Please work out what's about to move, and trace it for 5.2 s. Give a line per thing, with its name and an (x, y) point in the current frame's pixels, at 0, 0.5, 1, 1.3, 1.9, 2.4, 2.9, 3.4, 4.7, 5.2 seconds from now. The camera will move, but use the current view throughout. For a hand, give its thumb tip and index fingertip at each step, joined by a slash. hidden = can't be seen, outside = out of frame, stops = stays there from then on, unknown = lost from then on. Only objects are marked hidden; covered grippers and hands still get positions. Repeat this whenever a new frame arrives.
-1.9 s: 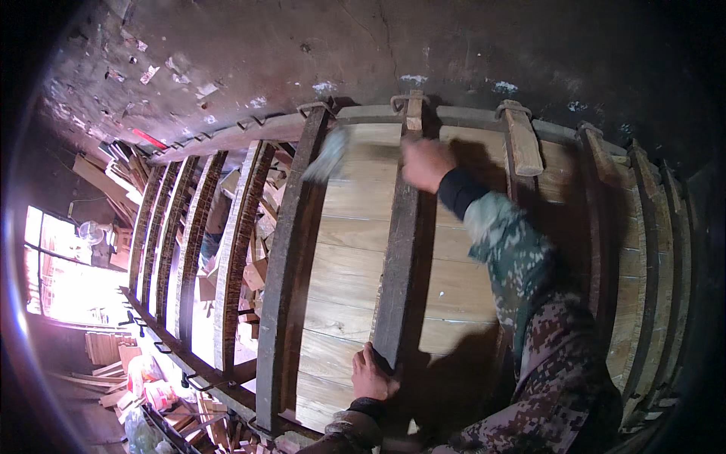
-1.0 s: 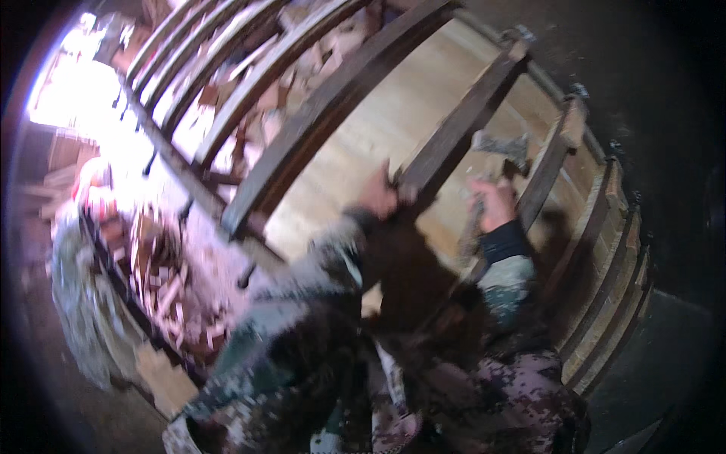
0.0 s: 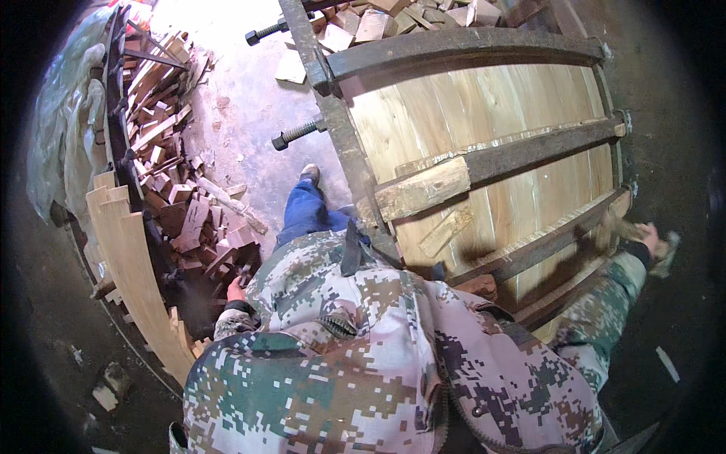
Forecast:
wooden-handled hatchet: (644, 238) (610, 214) (508, 191) (477, 199) (436, 231) (458, 237) (526, 227) (466, 86) (277, 139) (224, 186)
yellowish wooden wedge: (445, 232) (445, 232) (445, 232) (445, 232) (445, 232) (445, 232) (498, 169) (363, 61) (360, 55) (360, 55)
left hand: (252, 281)/(242, 274) (255, 254)/(245, 244) (263, 233)/(254, 220) (263, 217)/(256, 201) (247, 205)/(249, 187) (295, 185)/(307, 169) (313, 135)/(334, 117) (401, 97)/(416, 74) (284, 147)/(291, 149) (230, 177)/(230, 180)
right hand: (630, 206)/(629, 206) (583, 199)/(584, 205) (501, 207)/(510, 194) (460, 229)/(470, 214) (426, 230)/(433, 233) (445, 226)/(449, 229) (497, 217)/(509, 217) (437, 101)/(455, 89) (272, 172)/(288, 150) (272, 164)/(278, 164)

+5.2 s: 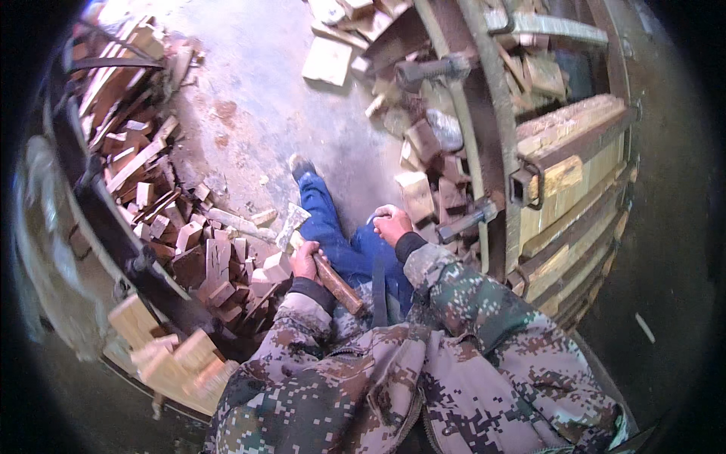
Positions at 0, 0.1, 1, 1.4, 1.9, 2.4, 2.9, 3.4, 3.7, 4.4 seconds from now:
wooden-handled hatchet: (309, 254) (303, 254) (343, 261) (456, 238) (496, 294) (517, 302) (514, 302) (518, 299) (466, 211) (330, 17)
left hand: (313, 242)/(313, 245) (305, 241)/(306, 243) (354, 248)/(349, 250) (473, 229)/(469, 231) (519, 292)/(512, 286) (525, 306)/(520, 296) (521, 305)/(519, 291) (511, 325)/(520, 297) (334, 251)/(316, 225) (311, 33)/(318, 42)
right hand: (374, 224)/(374, 219) (370, 244)/(371, 239) (413, 323)/(413, 317) (399, 314)/(399, 311) (396, 336)/(394, 332) (413, 342)/(411, 337) (469, 358)/(472, 353) (462, 337)/(460, 330) (424, 256)/(425, 257) (337, 100)/(358, 81)

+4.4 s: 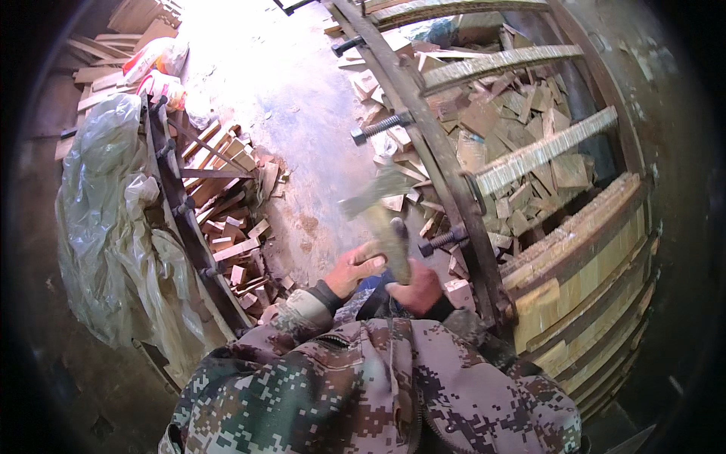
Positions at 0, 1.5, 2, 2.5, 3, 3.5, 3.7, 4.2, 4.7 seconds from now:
wooden-handled hatchet: (386, 229) (277, 168) (240, 148) (327, 168) (503, 287) (552, 244) (551, 249) (561, 255) (566, 254)
brown tapered wooden wedge: hidden (355, 120) (257, 131) (348, 220) (571, 334) (594, 287) (616, 245) (638, 199) (649, 188)
left hand: (375, 258)/(380, 249) (282, 166)/(282, 169) (252, 142)/(267, 139) (336, 190)/(353, 171) (502, 294)/(516, 285) (555, 249)/(554, 240) (554, 260)/(554, 241) (565, 269)/(565, 252) (570, 273)/(572, 255)
right hand: (390, 286)/(402, 271) (360, 121)/(361, 117) (273, 139)/(262, 124) (358, 245)/(363, 217) (556, 355)/(560, 333) (585, 297)/(593, 293) (597, 247)/(612, 245) (624, 197)/(640, 199) (638, 190)/(648, 193)

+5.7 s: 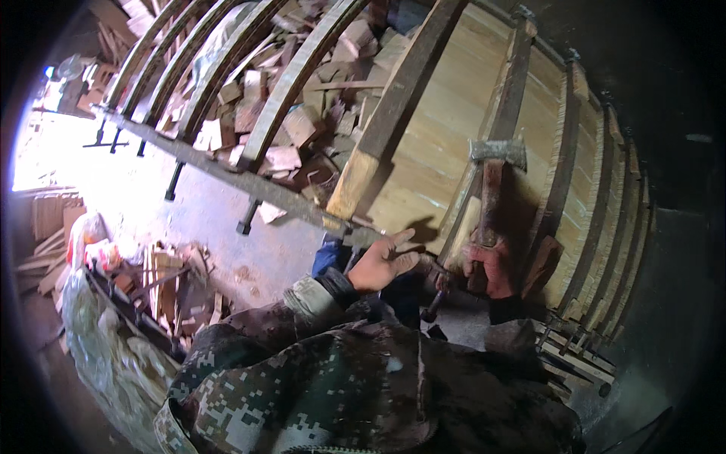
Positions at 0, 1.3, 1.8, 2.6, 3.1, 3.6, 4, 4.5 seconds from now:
wooden-handled hatchet: (492, 191) (518, 142) (421, 52) (452, 41) (432, 70) (485, 44) (615, 45) (442, 128)
left hand: (422, 257)/(422, 227) (411, 140)/(386, 110) (393, 123)/(365, 105) (393, 127)/(361, 107) (392, 131)/(359, 106) (394, 119)/(375, 99) (426, 156)/(406, 133) (375, 335)/(362, 328)
right hand: (464, 250)/(466, 239) (532, 165)/(539, 153) (461, 55)/(463, 51) (446, 32)/(442, 29) (425, 30)/(428, 31) (480, 54)/(480, 56) (578, 31)/(574, 33) (429, 141)/(434, 143)

